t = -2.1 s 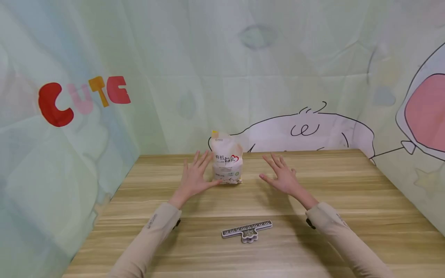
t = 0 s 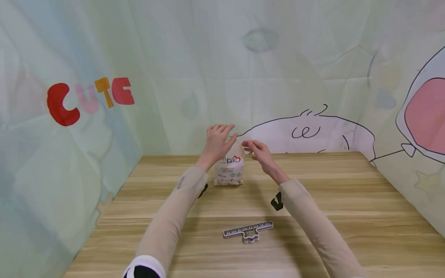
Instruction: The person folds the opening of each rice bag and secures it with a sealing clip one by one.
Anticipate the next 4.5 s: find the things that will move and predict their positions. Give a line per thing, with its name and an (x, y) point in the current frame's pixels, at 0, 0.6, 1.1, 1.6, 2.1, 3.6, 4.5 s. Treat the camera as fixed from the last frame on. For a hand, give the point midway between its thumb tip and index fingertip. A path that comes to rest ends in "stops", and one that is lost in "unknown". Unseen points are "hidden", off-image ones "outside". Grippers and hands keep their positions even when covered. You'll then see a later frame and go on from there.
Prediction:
left hand: (228, 130) (229, 136) (229, 138) (228, 140) (227, 141) stops
right hand: (237, 141) (235, 143) (234, 146) (232, 146) (231, 146) (231, 150) (232, 152)

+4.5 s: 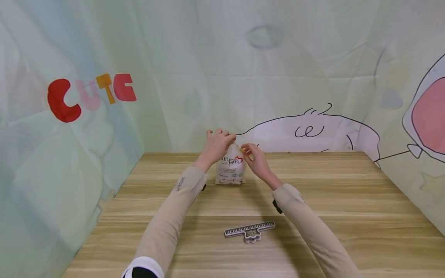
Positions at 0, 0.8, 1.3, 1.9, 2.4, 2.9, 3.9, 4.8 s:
piano-key sealing clip: (250, 230) (250, 230) (250, 230) (250, 230) (250, 230) (249, 232) (247, 228) (253, 213)
right hand: (234, 150) (238, 161) (238, 188) (241, 220) (240, 231) (240, 234) (238, 228) (242, 215)

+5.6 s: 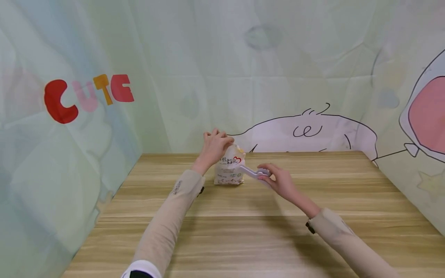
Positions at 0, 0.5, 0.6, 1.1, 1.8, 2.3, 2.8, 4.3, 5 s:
piano-key sealing clip: (257, 175) (255, 156) (253, 153) (246, 145) (242, 145) (240, 145) stops
right hand: (249, 172) (248, 153) (247, 151) (241, 143) (237, 142) (235, 142) (233, 140) (236, 146) (234, 149)

